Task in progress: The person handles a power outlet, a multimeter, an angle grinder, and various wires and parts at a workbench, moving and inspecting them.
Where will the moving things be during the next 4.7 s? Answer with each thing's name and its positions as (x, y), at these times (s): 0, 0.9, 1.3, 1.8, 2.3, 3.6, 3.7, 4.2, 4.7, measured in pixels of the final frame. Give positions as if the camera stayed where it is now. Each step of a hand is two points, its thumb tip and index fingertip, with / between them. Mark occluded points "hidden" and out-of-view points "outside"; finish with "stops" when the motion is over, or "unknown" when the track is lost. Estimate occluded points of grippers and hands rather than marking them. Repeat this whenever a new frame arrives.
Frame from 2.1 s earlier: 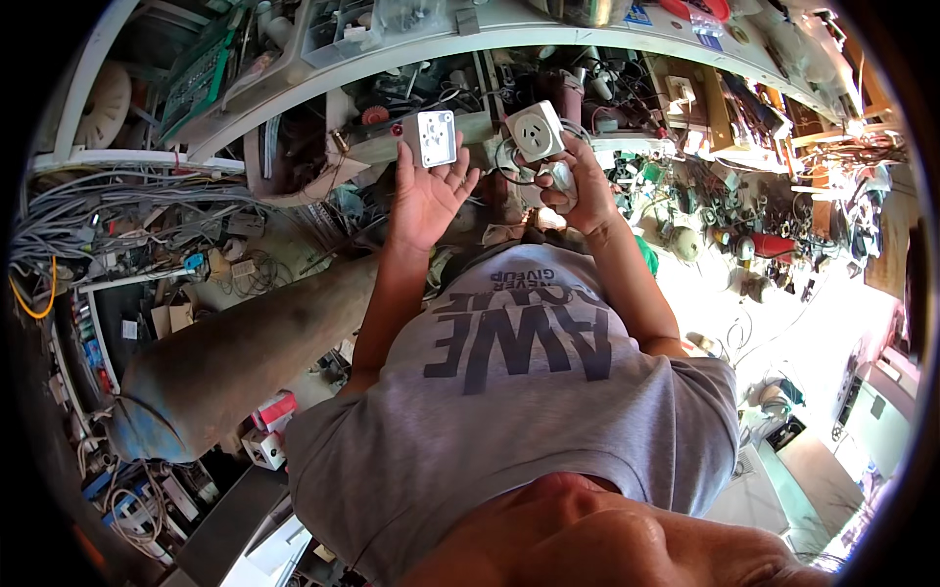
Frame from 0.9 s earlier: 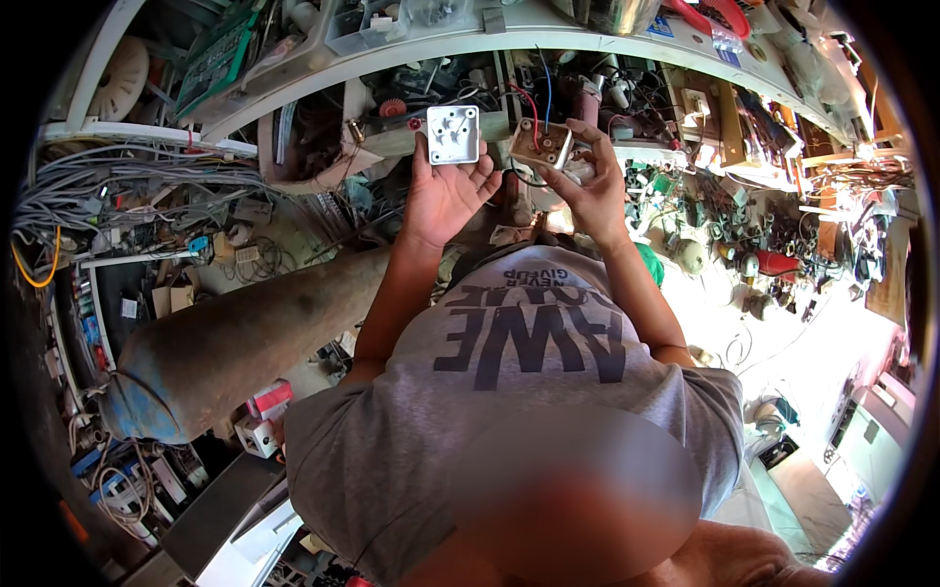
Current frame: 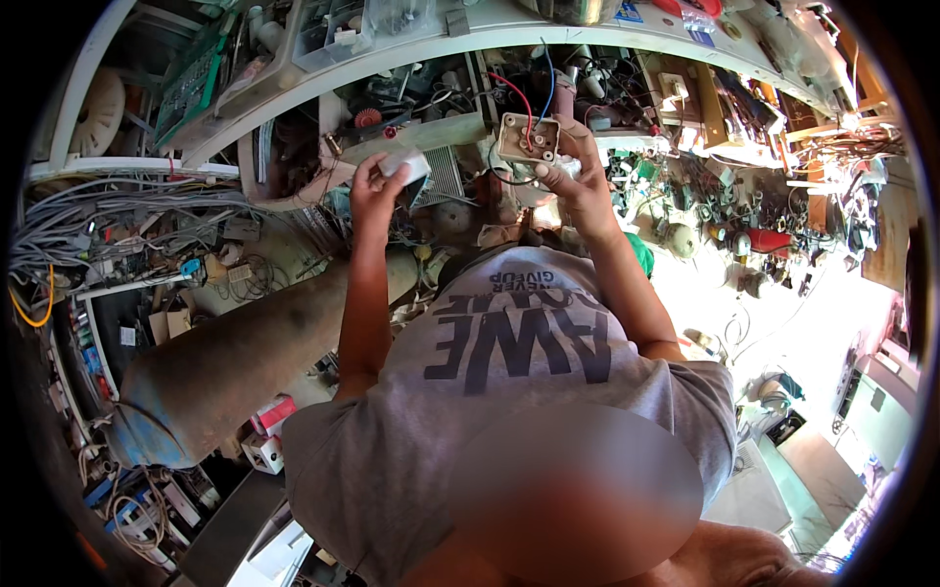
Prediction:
white square power outlet: (407, 166) (460, 189) (443, 175) (450, 177) (461, 209) (450, 223) (451, 231) (454, 227) (464, 224)
cream power outlet with red and blue wires: (529, 139) (503, 146) (487, 149) (483, 152) (487, 152) (457, 161) (467, 169) (465, 169) (480, 167)
left hand: (404, 163)/(390, 148) (496, 189)/(475, 132) (471, 181)/(459, 133) (474, 178)/(462, 139) (446, 156)/(482, 159) (418, 167)/(468, 167) (429, 172)/(473, 176) (429, 170)/(473, 178) (445, 170)/(481, 179)
right hand: (536, 166)/(555, 120) (521, 172)/(524, 119) (524, 169)/(524, 119) (511, 131)/(513, 117) (532, 87)/(521, 90) (494, 158)/(496, 170) (494, 159)/(500, 174) (504, 154)/(486, 167) (489, 175)/(491, 173)

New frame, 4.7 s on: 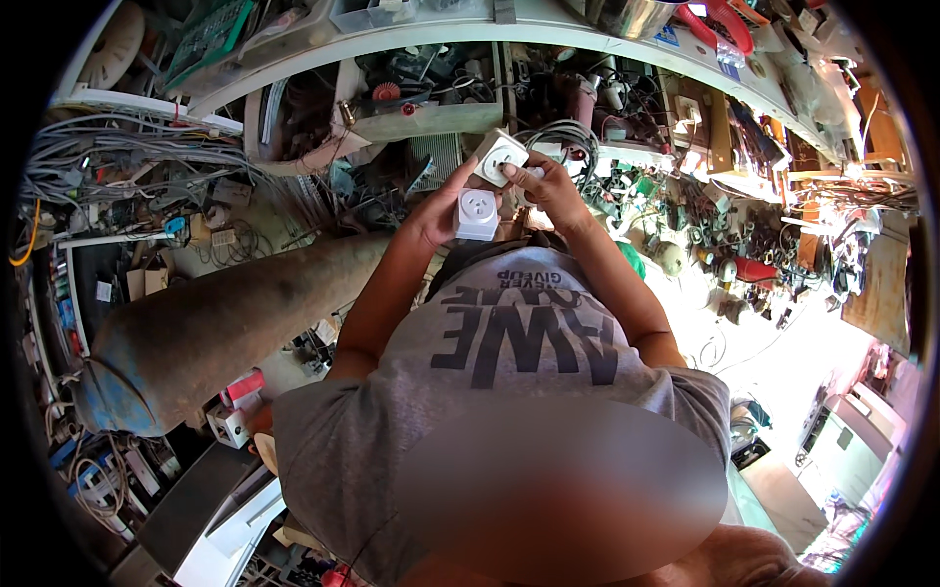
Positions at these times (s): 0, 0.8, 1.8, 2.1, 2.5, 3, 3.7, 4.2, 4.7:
white square power outlet: (476, 213) (476, 144) (475, 169) (494, 172) (522, 189) (539, 191) (555, 205) (524, 213) (514, 221)
cream power outlet with red and blue wires: (501, 158) (488, 165) (492, 180) (507, 185) (530, 189) (547, 194) (545, 215) (528, 222) (521, 231)
clear plastic bag: hidden hidden hidden hidden hidden hidden (403, 111) (386, 109) (372, 92)
left hand: (465, 156)/(499, 171) (449, 151)/(483, 149) (453, 157)/(493, 159) (467, 157)/(507, 172) (451, 203)/(435, 204) (381, 129)/(381, 120) (388, 85)/(390, 77) (393, 120)/(376, 110) (346, 86)/(335, 87)
right hand: (510, 167)/(510, 166) (498, 163)/(500, 149) (494, 194)/(499, 158) (504, 201)/(511, 169) (531, 203)/(543, 170) (545, 209)/(558, 177) (542, 227)/(562, 201) (518, 234)/(544, 210) (510, 245)/(537, 218)

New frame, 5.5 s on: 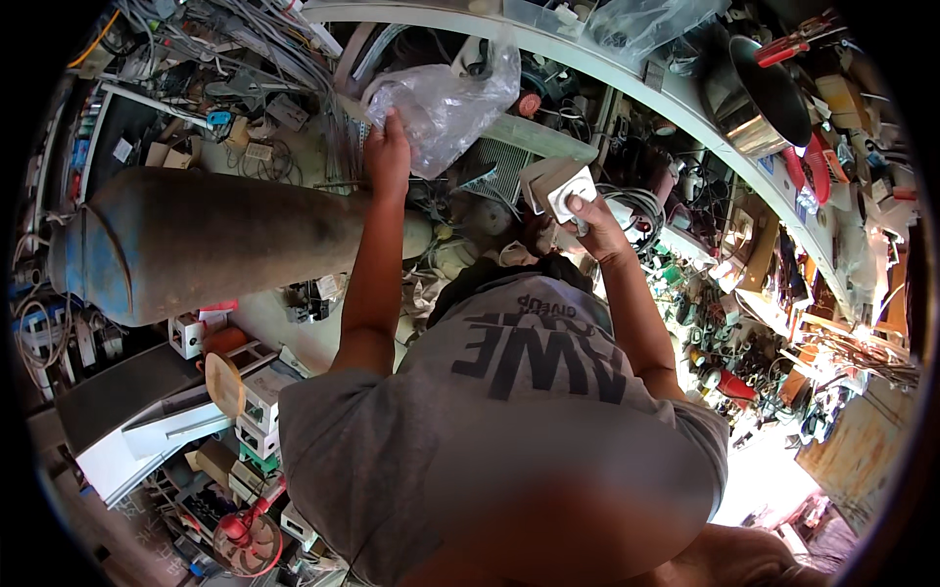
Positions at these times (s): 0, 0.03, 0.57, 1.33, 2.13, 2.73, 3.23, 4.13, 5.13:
white square power outlet: (542, 185) (539, 184) (511, 193) (501, 220) (542, 212) (548, 202) (600, 194) (582, 204) hidden
cream power outlet with red and blue wires: (567, 194) (564, 196) (529, 199) (524, 211) (560, 205) (566, 201) (617, 197) (598, 202) (620, 209)
clear plastic bag: (444, 107) (449, 111) (472, 163) (489, 183) (512, 195) (499, 178) (523, 199) (268, 139) (451, 188)
left hand: (393, 108)/(405, 114) (396, 111)/(407, 118) (448, 140)/(452, 156) (520, 229)/(502, 184) (493, 206)/(492, 198) (476, 204)/(474, 186) (436, 187)/(433, 186) (407, 204)/(394, 182) (490, 233)/(482, 221)
right hand: (569, 200)/(554, 178) (565, 205)/(552, 177) (528, 214)/(516, 182) (527, 212)/(511, 207) (564, 206)/(549, 210) (571, 206)/(552, 202) (619, 198)/(602, 195) (594, 206)/(587, 199) (617, 211)/(605, 207)

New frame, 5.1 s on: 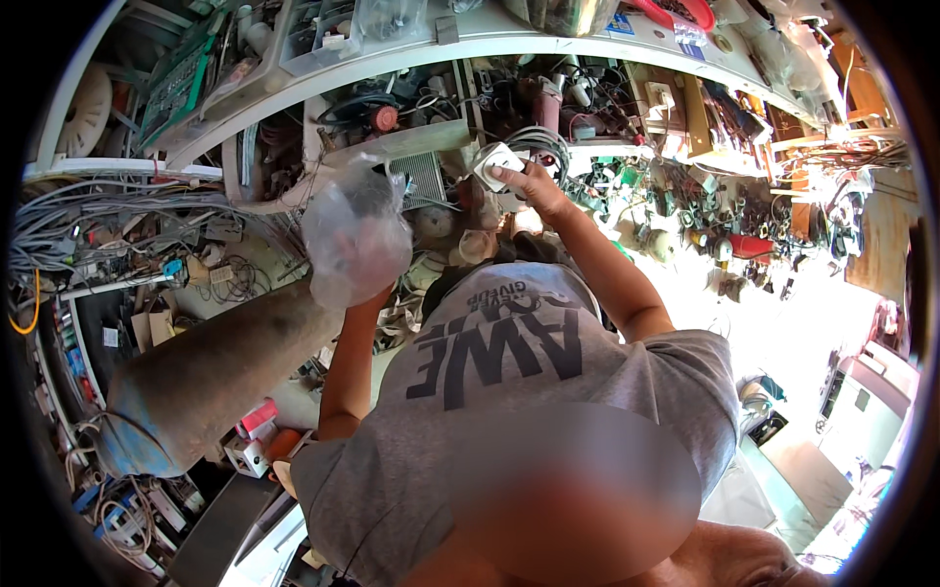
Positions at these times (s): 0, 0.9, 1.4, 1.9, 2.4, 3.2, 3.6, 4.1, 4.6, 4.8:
cream power outlet with red and blue wires: (499, 166) (412, 204) (407, 210) (413, 217) hidden hidden hidden hidden (443, 227) (445, 210)
clear plastic bag: (355, 235) (416, 202) (394, 203) (407, 215) (419, 227) (432, 230) (431, 219) (433, 236) (431, 224) (427, 203)
left hand: (405, 254)/(394, 248) (382, 196)/(390, 173) (345, 195)/(356, 174) (345, 205)/(350, 183) (356, 231)/(351, 230) (431, 220)/(437, 213) (427, 218)/(427, 217) (423, 231)/(417, 228) (410, 216)/(400, 217) (385, 214)/(373, 218)
right hand: (494, 170)/(487, 171) (406, 216)/(415, 201) (429, 211)/(437, 179) (485, 223)/(490, 213) (464, 206)/(465, 194) (442, 225)/(429, 209) (452, 224)/(451, 216) (436, 213)/(433, 207) (437, 209)/(435, 200) (465, 175)/(464, 170)

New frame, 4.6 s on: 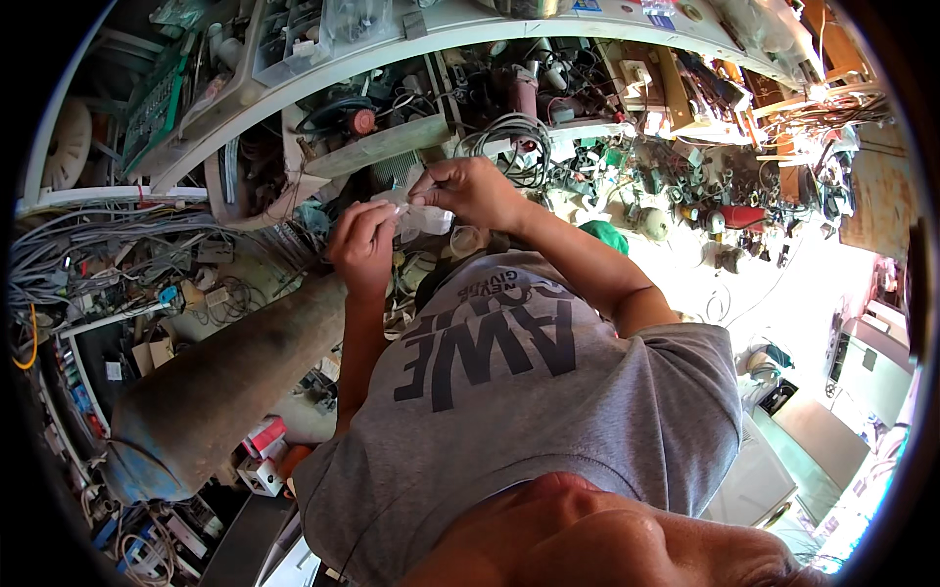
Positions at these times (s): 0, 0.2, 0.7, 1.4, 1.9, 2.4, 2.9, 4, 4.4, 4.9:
cream power outlet with red and blue wires: (429, 219) (429, 200) (367, 115) (291, 15) hidden hidden hidden hidden hidden hidden
clear plastic bag: (416, 216) (410, 195) (408, 186) (269, 29) (289, 6) stops
pink angle grinder with coiled gray cord: (524, 95) (524, 95) (524, 95) (524, 95) (524, 95) (524, 95) (524, 95) (518, 108) (514, 107) (499, 135)
left hand: (394, 211)/(385, 212) (369, 212)/(358, 216) (430, 212)/(409, 183) (232, 27)/(231, 31) (310, 99)/(280, 95) (478, 155)/(471, 131) (496, 142)/(492, 129) (519, 127)/(487, 120) (514, 119)/(492, 117) (487, 171)/(482, 158)
right hand: (421, 201)/(418, 192) (446, 163)/(444, 159) (434, 180)/(434, 176) (521, 124)/(514, 128) (594, 135)/(580, 139) (557, 177)/(557, 162) (531, 158)/(537, 150) (549, 169)/(552, 163) (572, 190)/(566, 179) (586, 215)/(577, 202)

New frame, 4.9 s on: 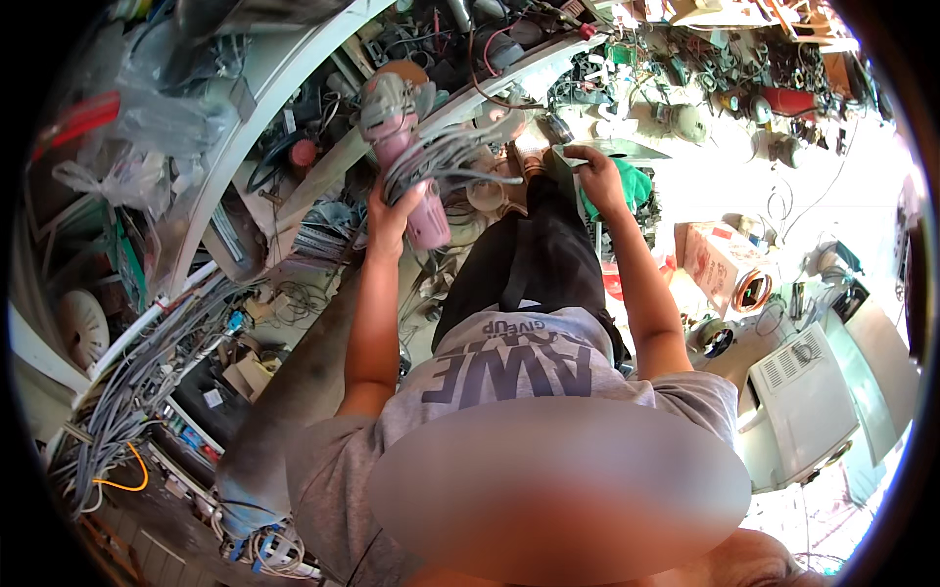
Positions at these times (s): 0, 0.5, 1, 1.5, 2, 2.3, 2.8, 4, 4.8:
pink angle grinder with coiled gray cord: (402, 158) (361, 264) (369, 273) (383, 243) (378, 231) (375, 238) (360, 252) (383, 261) (387, 266)
thin bent copper tube: (474, 73) (464, 69) (467, 58) (546, 90) outside hidden hidden outside outside
left hand: (421, 185)/(416, 164) (387, 279)/(375, 257) (396, 286)/(386, 268) (400, 250)/(399, 237) (398, 234)/(400, 220) (394, 241)/(392, 226) (382, 254)/(381, 241) (402, 267)/(402, 255) (407, 272)/(407, 261)
right hand: (582, 166)/(568, 150) (490, 112)/(499, 101) (493, 120)/(497, 118) (609, 189)/(605, 183) (698, 101)/(695, 91) outside outside (553, 18)/(563, 2) (580, 25)/(591, 18)

